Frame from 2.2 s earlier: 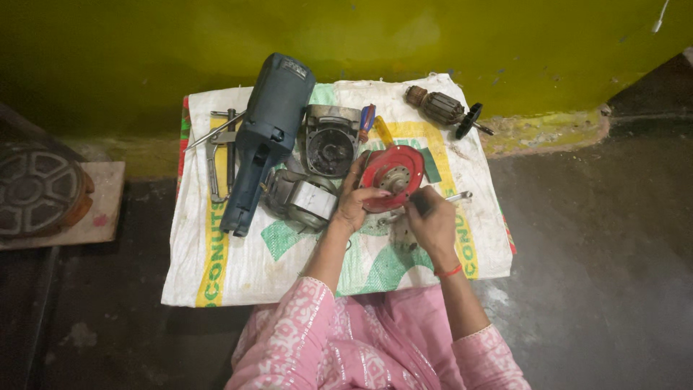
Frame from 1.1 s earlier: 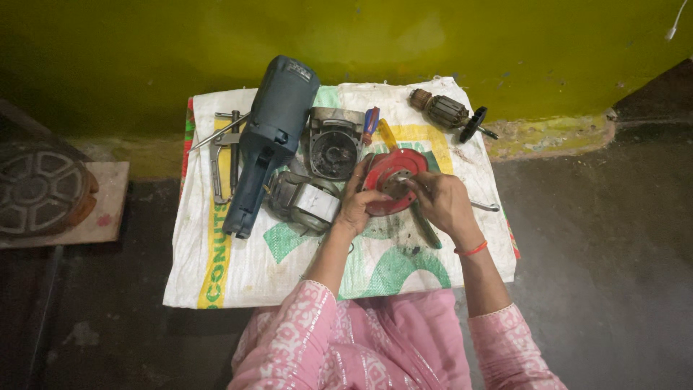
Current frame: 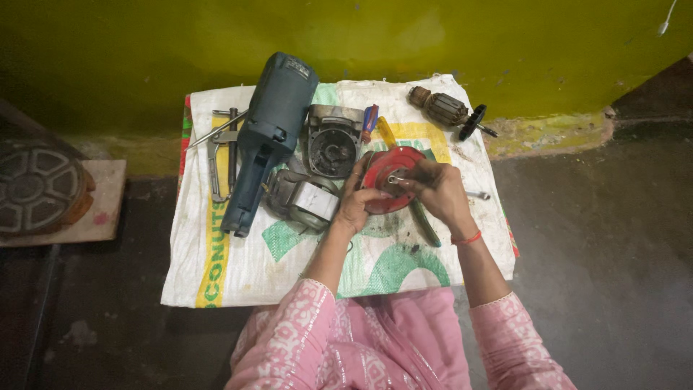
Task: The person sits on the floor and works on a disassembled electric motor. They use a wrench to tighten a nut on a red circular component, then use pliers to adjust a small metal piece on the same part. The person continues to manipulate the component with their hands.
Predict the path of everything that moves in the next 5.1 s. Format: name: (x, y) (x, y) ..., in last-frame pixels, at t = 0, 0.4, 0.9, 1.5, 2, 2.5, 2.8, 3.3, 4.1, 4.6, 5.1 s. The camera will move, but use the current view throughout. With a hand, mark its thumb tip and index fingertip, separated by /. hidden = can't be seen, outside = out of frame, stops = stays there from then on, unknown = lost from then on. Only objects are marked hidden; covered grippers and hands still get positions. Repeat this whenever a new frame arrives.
right hand: (404, 184)/(405, 178) (407, 179)/(406, 166) (405, 173)/(415, 169) (393, 184)/(403, 182) stops

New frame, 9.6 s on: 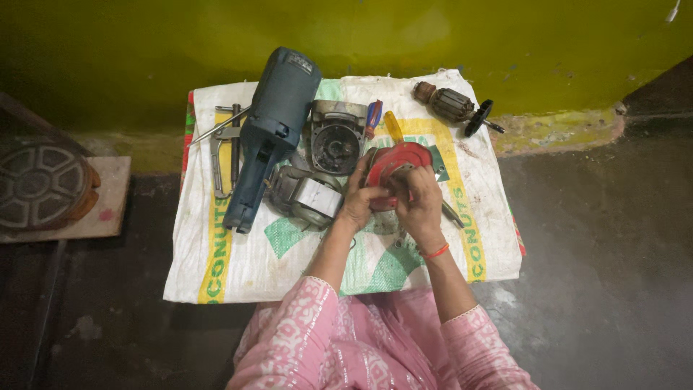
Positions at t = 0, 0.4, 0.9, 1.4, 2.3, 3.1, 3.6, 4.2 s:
right hand: (395, 183)/(396, 179) (443, 179)/(450, 179) (444, 146)/(447, 145) (382, 151)/(384, 146) (377, 150)/(381, 144) (403, 171)/(375, 134) (399, 181)/(386, 155) (399, 182)/(389, 154)

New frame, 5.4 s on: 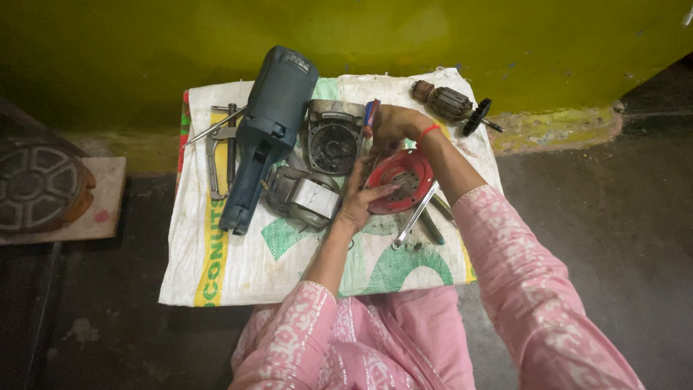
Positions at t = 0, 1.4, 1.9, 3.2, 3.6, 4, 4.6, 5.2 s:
small metal bolt: hidden hidden (385, 119) (396, 115) (425, 188) (400, 185) stops
right hand: (380, 152)/(382, 146) (381, 152)/(392, 153) (382, 122)/(385, 131) (401, 100)/(401, 99) (444, 186)/(450, 183) (422, 195)/(427, 193) (406, 201)/(411, 202) (405, 200)/(409, 197)

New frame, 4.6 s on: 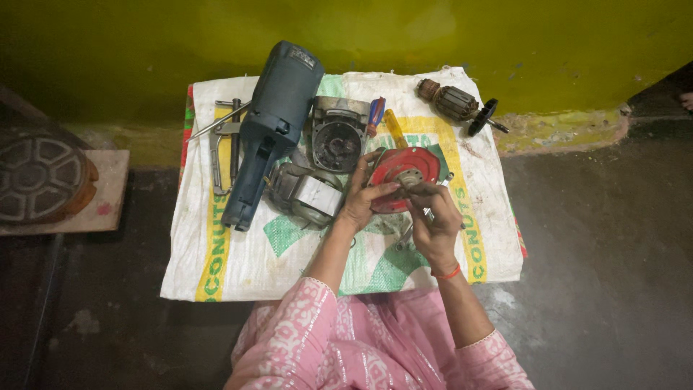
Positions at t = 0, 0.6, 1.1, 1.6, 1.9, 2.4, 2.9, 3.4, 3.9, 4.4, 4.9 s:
right hand: (408, 199)/(413, 199) (408, 197)/(412, 195) (407, 191)/(409, 189) (410, 192)/(407, 187) (405, 190)/(406, 186) (400, 187)/(404, 182) (398, 183)/(405, 178) (401, 183)/(404, 178) (402, 182)/(407, 181) (402, 180)/(408, 181) (400, 188)/(413, 184)

